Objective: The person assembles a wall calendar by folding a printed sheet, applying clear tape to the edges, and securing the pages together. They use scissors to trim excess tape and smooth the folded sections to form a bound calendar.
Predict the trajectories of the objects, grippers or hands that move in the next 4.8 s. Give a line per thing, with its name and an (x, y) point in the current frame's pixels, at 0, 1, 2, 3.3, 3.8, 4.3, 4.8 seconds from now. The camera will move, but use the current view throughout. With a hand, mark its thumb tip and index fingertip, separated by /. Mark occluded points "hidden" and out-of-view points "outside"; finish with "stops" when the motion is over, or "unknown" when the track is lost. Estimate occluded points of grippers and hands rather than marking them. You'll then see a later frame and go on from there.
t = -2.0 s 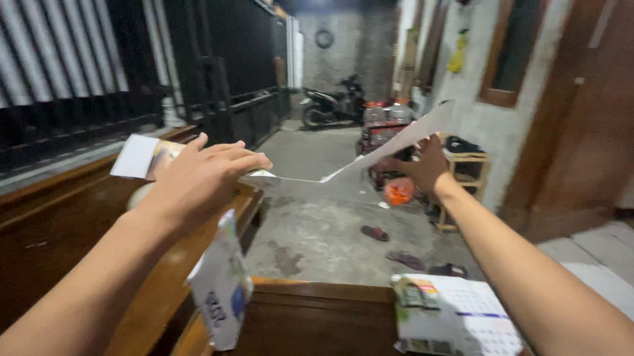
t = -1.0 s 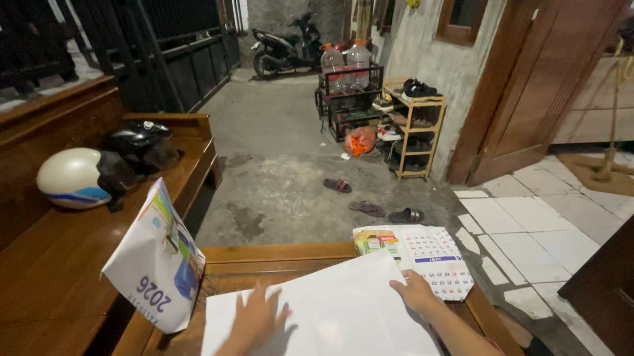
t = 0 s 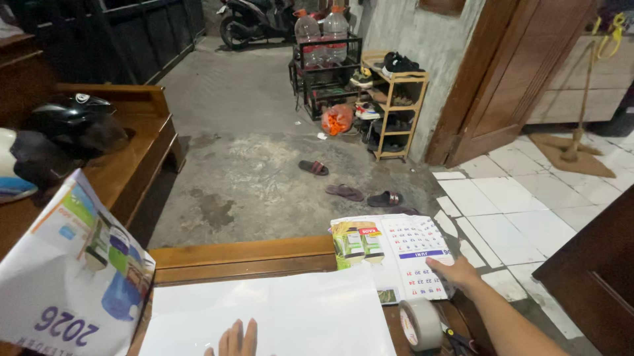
folded calendar page with date grid: (392, 257) (385, 247) (436, 252) (428, 257) (412, 257) (410, 257) (451, 279)
left hand: (262, 349)/(252, 320) (268, 332)/(260, 305) (267, 336)/(252, 307) (271, 340)/(256, 312) (271, 334)/(254, 307) (273, 329)/(252, 301) (275, 323)/(267, 303)
right hand: (428, 263)/(441, 264) (436, 245)/(428, 249) (401, 269)/(409, 244) (375, 250)/(377, 253) (426, 237)/(448, 224) (452, 258)/(471, 270) (425, 260)/(428, 250)

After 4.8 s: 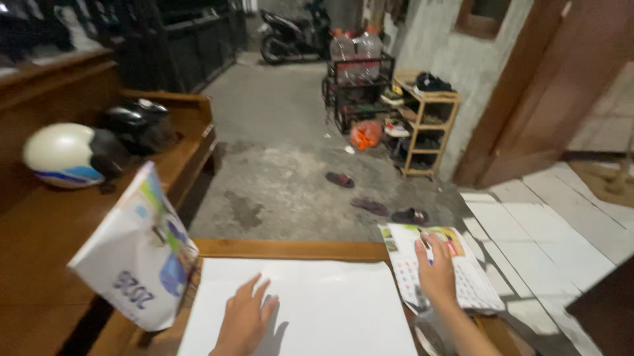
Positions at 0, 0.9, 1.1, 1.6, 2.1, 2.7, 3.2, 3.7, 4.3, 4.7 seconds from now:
large calendar sheet with white back: (297, 318) (297, 318) (297, 318) (287, 310) (290, 299) (303, 293) (296, 293) (296, 296) (278, 287) (281, 281)
folded calendar page with date grid: (441, 267) (407, 241) stops
roll of grey tape: (432, 334) (432, 334) (432, 334) (432, 334) (432, 334) (414, 306) (432, 314) (414, 309) stops
left hand: (273, 302)/(266, 283) (249, 348)/(247, 330) outside/(289, 349) outside/(296, 332) (309, 328)/(311, 315) (361, 300)/(381, 301) (370, 315)/(386, 319) (371, 312)/(389, 321) (350, 301)/(373, 298) (357, 287)/(367, 287)
right hand: (418, 247)/(422, 238) (319, 270)/(328, 250) (366, 319)/(373, 307) (389, 300)/(370, 308) (385, 311)/(395, 307) (399, 326)/(407, 319) (434, 318)/(445, 303) (409, 319)/(435, 300) (359, 321)/(375, 309) (365, 315)/(375, 302)

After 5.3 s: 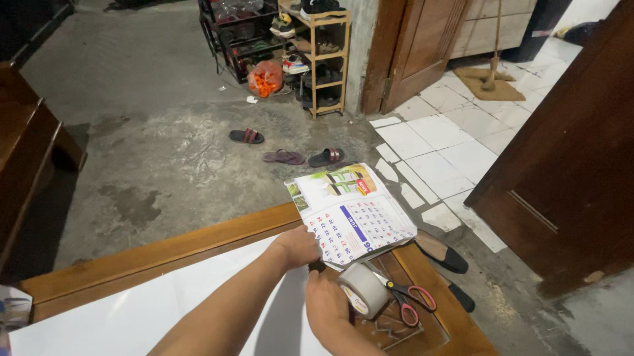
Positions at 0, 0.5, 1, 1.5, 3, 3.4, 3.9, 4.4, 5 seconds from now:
large calendar sheet with white back: (183, 324) (182, 320) (182, 325) (179, 336) (165, 354) outside outside outside (167, 352)
left hand: (307, 257)/(304, 259) (299, 248)/(297, 251) (291, 257)/(290, 256) (281, 271)/(289, 247) (307, 292)/(294, 251) (310, 288)/(292, 250) (307, 290)/(289, 251) stops
right hand: (318, 290)/(318, 281) (306, 283)/(314, 278) (305, 289)/(306, 281) (312, 310)/(322, 297) outside/(313, 319) (318, 323)/(330, 317) (309, 349)/(312, 314) outside/(346, 341) outside/(326, 342)

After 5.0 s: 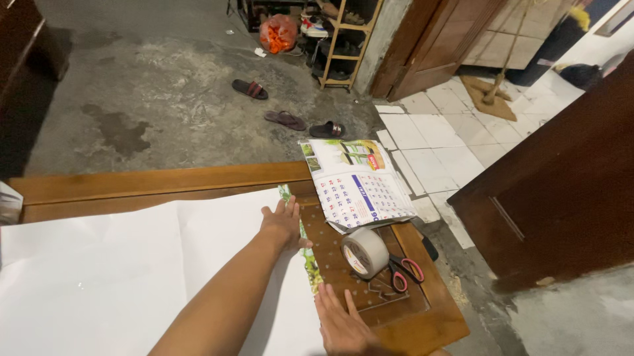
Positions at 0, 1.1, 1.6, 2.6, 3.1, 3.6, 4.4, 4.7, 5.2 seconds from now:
large calendar sheet with white back: (166, 279) (167, 281) (162, 287) (202, 291) (203, 276) (198, 273) (191, 289) (196, 295) (201, 292)
left hand: (310, 246)/(296, 205) (306, 229)/(290, 194) (305, 229)/(290, 197) (63, 343)/(13, 343) (62, 310)/(74, 310) (48, 288)/(66, 284) (45, 332)/(27, 313) outside/(3, 352) outside
right hand: (323, 328)/(322, 297) (295, 266)/(307, 245) (334, 344)/(333, 324) (148, 303)/(145, 268) (99, 332)/(87, 293) (101, 325)/(97, 287) (85, 238)/(77, 228) (92, 232)/(95, 232) (89, 228)/(87, 230)

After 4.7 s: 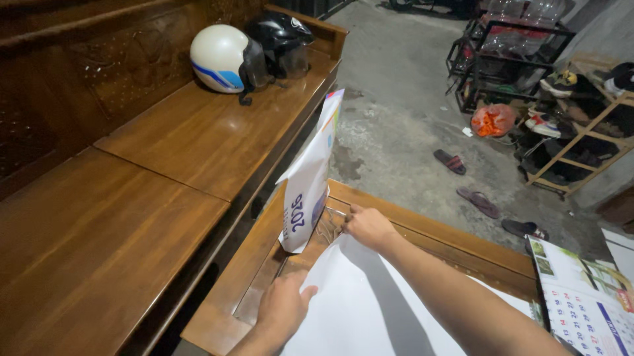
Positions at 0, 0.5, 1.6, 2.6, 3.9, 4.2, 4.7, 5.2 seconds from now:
large calendar sheet with white back: (411, 321) (416, 322) (415, 306) (423, 314) (423, 328) (425, 323) stops
left hand: (316, 291)/(308, 283) (313, 315)/(308, 292) (331, 265)/(331, 244) (335, 271)/(334, 245) (271, 345)/(268, 337) (289, 353)/(292, 345) (347, 325)/(332, 283) (327, 343)/(311, 300)
right hand: (353, 233)/(351, 233) (354, 230)/(349, 230) (353, 235)/(345, 225) (349, 240)/(342, 219) (327, 245)/(342, 218) stops

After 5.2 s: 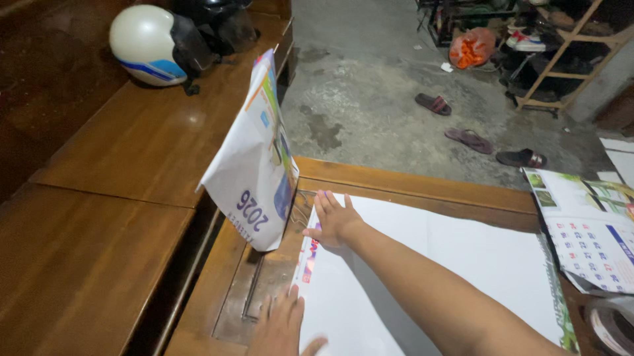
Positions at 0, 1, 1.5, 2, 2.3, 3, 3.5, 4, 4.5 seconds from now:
large calendar sheet with white back: (426, 292) (425, 308) (424, 304) (416, 303) (419, 300) (426, 317) (426, 317) (417, 320) (446, 335)
left hand: (323, 337)/(299, 294) (331, 344)/(298, 287) (330, 352)/(295, 292) (325, 317)/(299, 275) (325, 346)/(298, 295) (335, 328)/(307, 276) (327, 318)/(299, 273) (292, 266)/(285, 264) (308, 268)/(310, 269)
right hand: (306, 232)/(318, 196) (302, 271)/(305, 243) (306, 221)/(317, 201) (302, 253)/(308, 228) (297, 220)/(313, 195) (408, 346)/(398, 310) outside/(562, 353) (563, 352)/(574, 342) (624, 327)/(609, 302)

